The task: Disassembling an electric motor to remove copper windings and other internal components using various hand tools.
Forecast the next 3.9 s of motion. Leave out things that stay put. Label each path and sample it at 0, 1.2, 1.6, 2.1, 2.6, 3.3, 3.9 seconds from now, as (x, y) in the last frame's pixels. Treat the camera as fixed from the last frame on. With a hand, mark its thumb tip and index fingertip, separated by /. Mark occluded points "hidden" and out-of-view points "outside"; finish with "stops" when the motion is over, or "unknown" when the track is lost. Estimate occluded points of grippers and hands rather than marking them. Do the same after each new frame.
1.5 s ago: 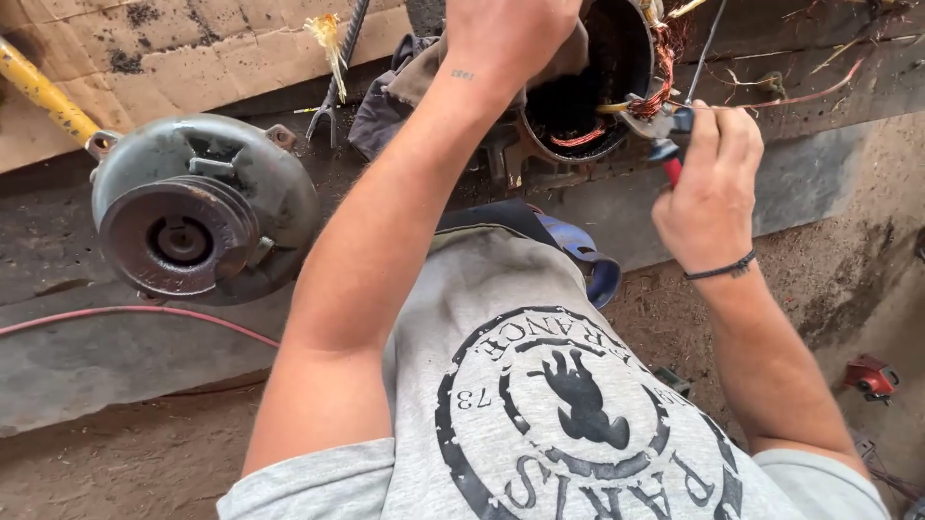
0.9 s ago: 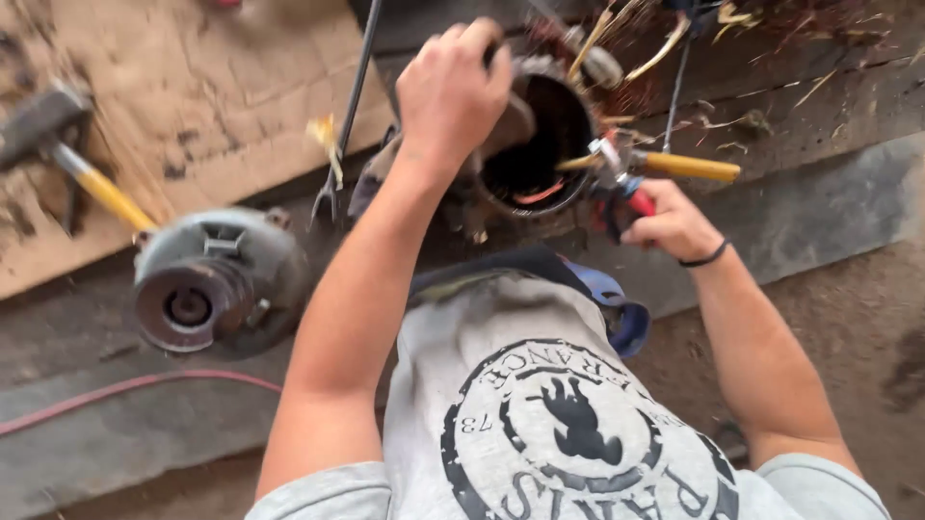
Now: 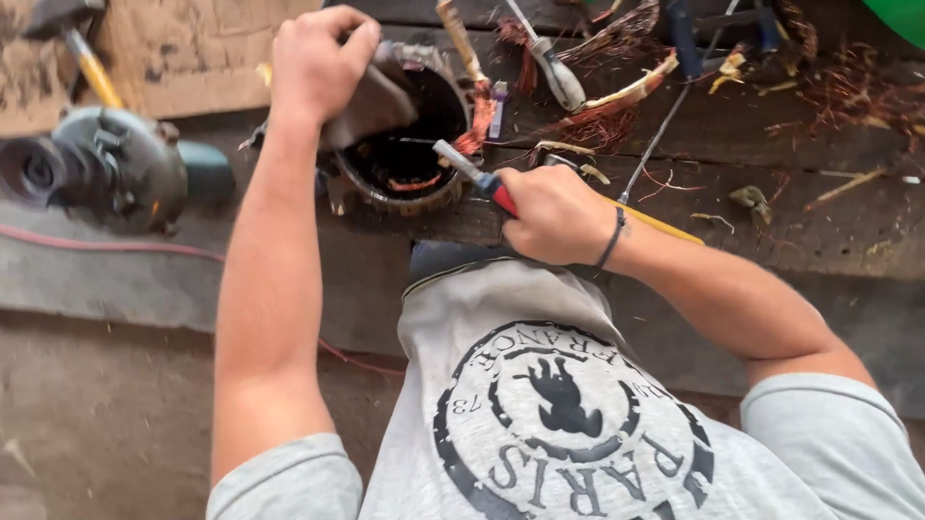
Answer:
finned motor housing: (400, 130) (418, 121) (407, 108) (412, 122) (410, 122) (415, 125) (419, 129)
red and blue pliers: (484, 181) (471, 192) (449, 185) (449, 172) (461, 196) (628, 102) (855, 102)
copper winding bundle with cream insulation: (470, 137) (472, 134) (475, 124) (493, 127) (475, 135) (652, 68) (696, 73)
left hand: (369, 27)/(374, 33) (362, 25)/(357, 53) (356, 20)/(350, 37) (367, 46)/(368, 53) (364, 42)/(365, 45) (364, 50)/(357, 64) (363, 51)/(362, 64)
right hand: (520, 221)/(522, 210) (497, 233)/(501, 225) (493, 231)/(470, 208) (478, 227)/(474, 227) (495, 238)/(471, 218) (649, 154)/(635, 98) (878, 119)/(882, 110)

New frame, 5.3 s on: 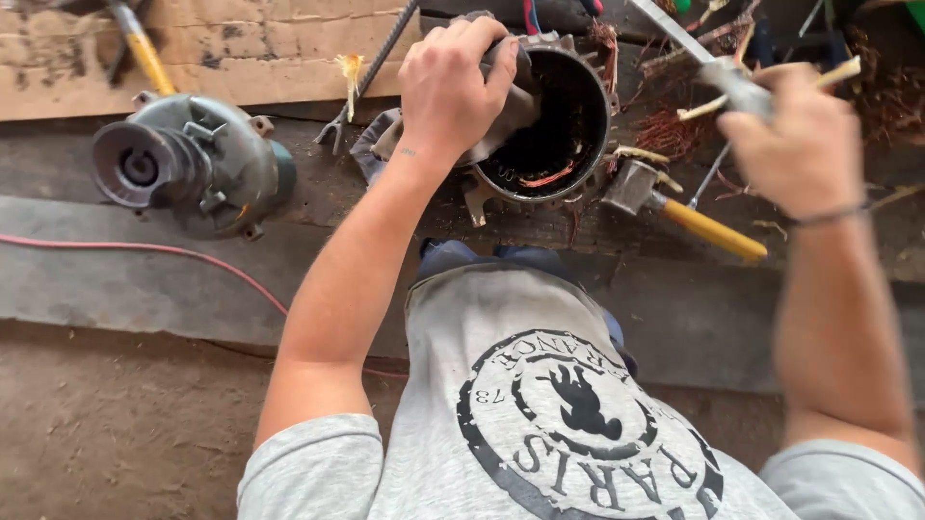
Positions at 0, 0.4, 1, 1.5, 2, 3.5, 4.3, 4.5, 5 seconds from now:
finned motor housing: (538, 118) (533, 121) (531, 123) (538, 119) (539, 116) (534, 107) (541, 109) (538, 92) (546, 129)
white-handled screwdriver: (734, 84) (717, 229) (680, 228) (676, 211) (658, 222) (632, 257) (616, 287) (618, 283) (602, 288)
gray-brown rag: (499, 116) (482, 129) (489, 120) (493, 117) (492, 115) (394, 126) (393, 107) (386, 92) (385, 128)
left hand: (510, 44)/(501, 47) (509, 60)/(498, 42) (541, 39)/(496, 47) (539, 36)/(485, 58) (539, 37)/(489, 56) (543, 43)/(504, 49) (566, 39)/(515, 40) (563, 51)/(508, 30) (561, 81)/(513, 53)
right hand: (735, 117)/(754, 87) (748, 259)/(747, 212) (702, 249)/(707, 212) (692, 231)/(701, 209) (672, 247)/(686, 223) (621, 277)/(632, 270) (602, 295)/(615, 288) (608, 304)/(620, 285) (589, 293)/(605, 290)

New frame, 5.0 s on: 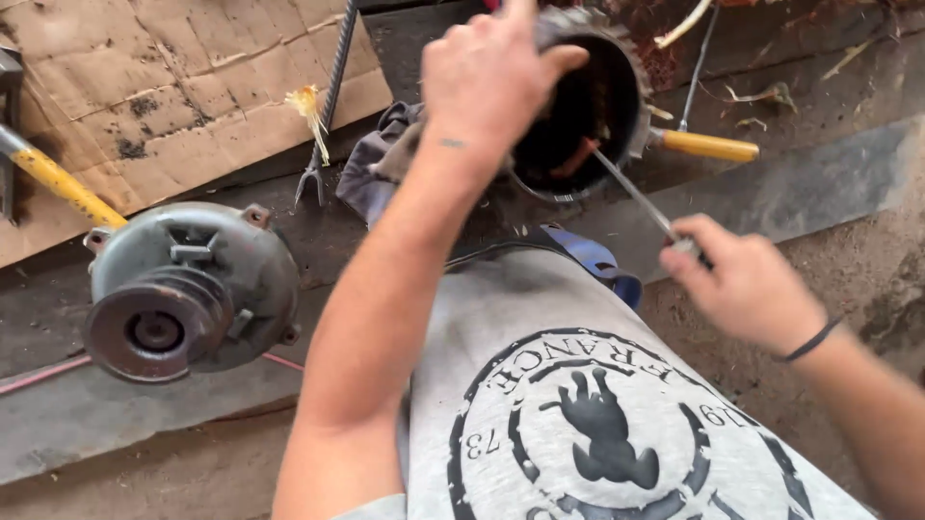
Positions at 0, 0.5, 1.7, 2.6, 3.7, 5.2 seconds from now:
finned motor housing: (578, 104) (558, 113) (555, 76) (568, 87) (553, 94) (551, 120)
white-handled screwdriver: (682, 246) (707, 205) (661, 227) (653, 234) (685, 250) (632, 48)
gray-brown rag: (397, 156) (383, 177) (375, 151) (504, 119) (490, 127) (512, 183)
left hand: (586, 48)/(516, 29) (540, 54)/(484, 63) (527, 29)/outside (532, 29)/(477, 6) (504, 42)/(456, 2) (499, 115)/(434, 77)
right hand: (665, 253)/(670, 242) (681, 230)/(695, 194) (644, 233)/(642, 200) (640, 239)/(637, 231) (681, 258)/(684, 244) (747, 74)/(723, 37)

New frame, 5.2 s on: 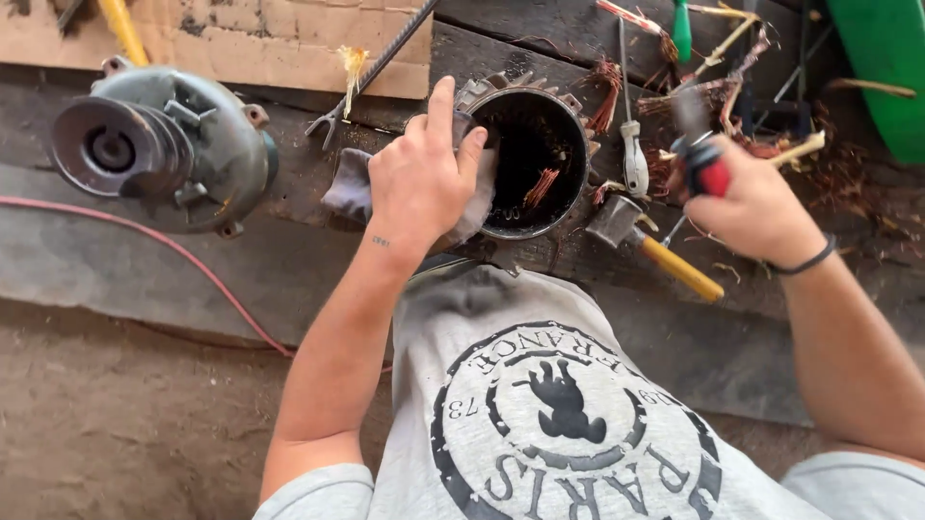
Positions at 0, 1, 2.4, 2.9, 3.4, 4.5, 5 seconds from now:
finned motor housing: (523, 159) (518, 168) (533, 164) (542, 153) (534, 149) (506, 107) (523, 106)
red and blue pliers: (701, 152) (600, 187) (572, 187) (605, 195) (608, 203) (613, 226) (597, 275)
gray-brown rag: (470, 195) (375, 196) (381, 202) (390, 191) (386, 189) (379, 167) (379, 167)
left hand: (480, 132)/(444, 79) (485, 168)/(474, 95) (497, 154)/(465, 70) (507, 143)/(477, 59) (498, 142)/(460, 44) (463, 75)/outside (477, 95)/(495, 23)
right hand: (700, 202)/(694, 165) (641, 179)/(632, 136) (575, 193)/(606, 173) (620, 249)/(624, 227) (644, 249)/(643, 247) (624, 251)/(627, 227) (614, 306)/(610, 268)

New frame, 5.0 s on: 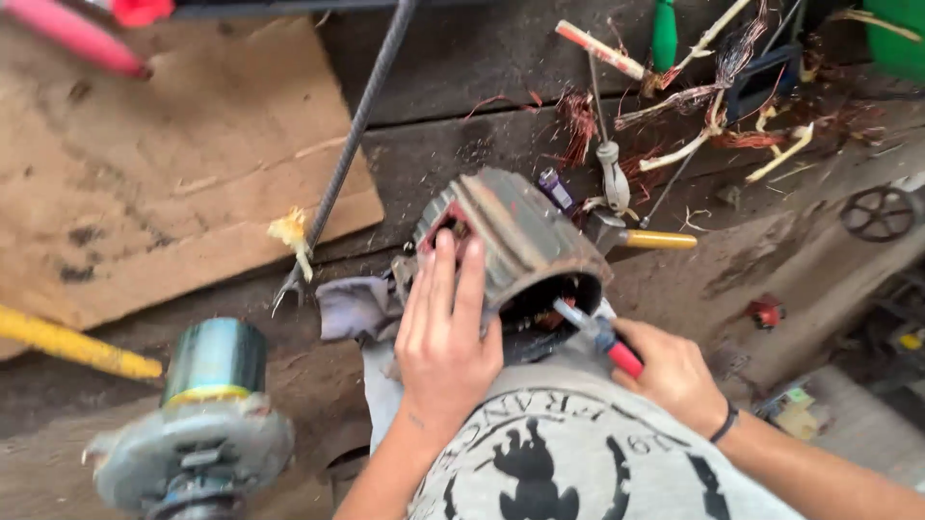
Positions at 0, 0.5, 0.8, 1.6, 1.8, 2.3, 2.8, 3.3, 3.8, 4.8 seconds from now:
finned motor housing: (509, 253) (512, 250) (523, 279) (513, 284) (518, 283) (533, 320) stops
red and blue pliers: (598, 335) (595, 355) (594, 342) (593, 340) (614, 330) (639, 376) (580, 349) (609, 320) (656, 247) (685, 278)
gray-brown rag: (369, 306) (369, 306) (369, 306) (366, 312) (369, 310) (371, 283) stops
left hand: (472, 304)/(475, 249) (492, 327)/(482, 276) (518, 357)/(522, 314) (452, 322)/(460, 283) (451, 318)/(458, 281) (501, 370)/(501, 349) (590, 388)/(578, 374) (631, 340)/(624, 325) (626, 416)/(569, 384) (622, 398)/(567, 357)
right hand: (620, 372)/(609, 325) (611, 380)/(606, 340) (615, 359)/(599, 323) (620, 380)/(628, 377) (657, 373)/(622, 349) (639, 399)/(612, 354) (590, 362)/(567, 327) (621, 358)/(630, 299) (660, 280)/(647, 243) (700, 324)/(640, 288)

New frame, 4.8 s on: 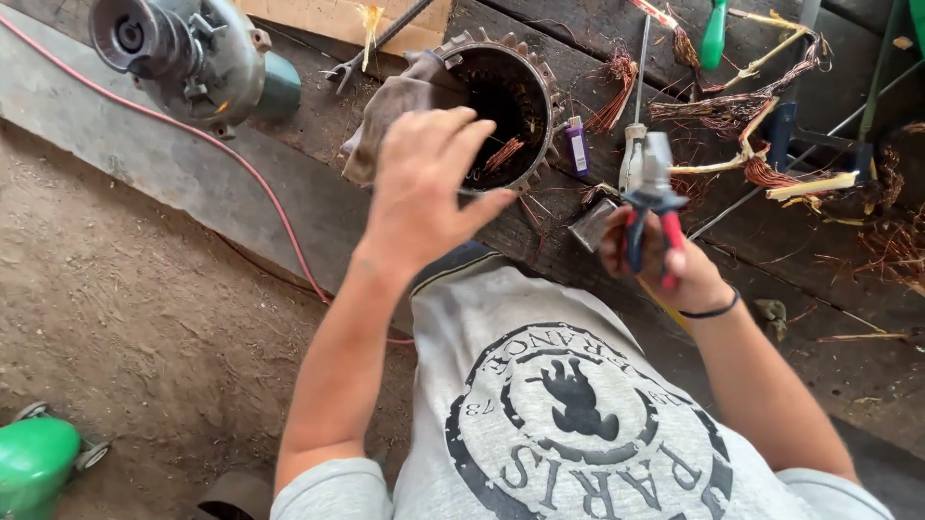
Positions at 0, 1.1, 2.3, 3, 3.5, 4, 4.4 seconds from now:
finned motor housing: (488, 116) (470, 118) (479, 119) (471, 117) (478, 128) (487, 168) (504, 170)
red and blue pliers: (655, 202) (559, 165) (562, 166) (695, 224) (687, 227) (679, 231) (679, 231)
gray-brown rag: (387, 118) (362, 136) (414, 124) (331, 1) (272, 64) (336, 61) (377, 74)
left hand: (510, 186)/(486, 120) (452, 85)/(447, 40) (416, 82)/(415, 47) outside (139, 15)/(197, 32) outside (504, 164)/(522, 115)
right hand: (652, 263)/(608, 227) (575, 150)/(559, 102) (625, 178)/(610, 106) (632, 247)/(647, 215) (409, 63)/(436, 50) (486, 174)/(514, 133) (513, 188)/(526, 152)

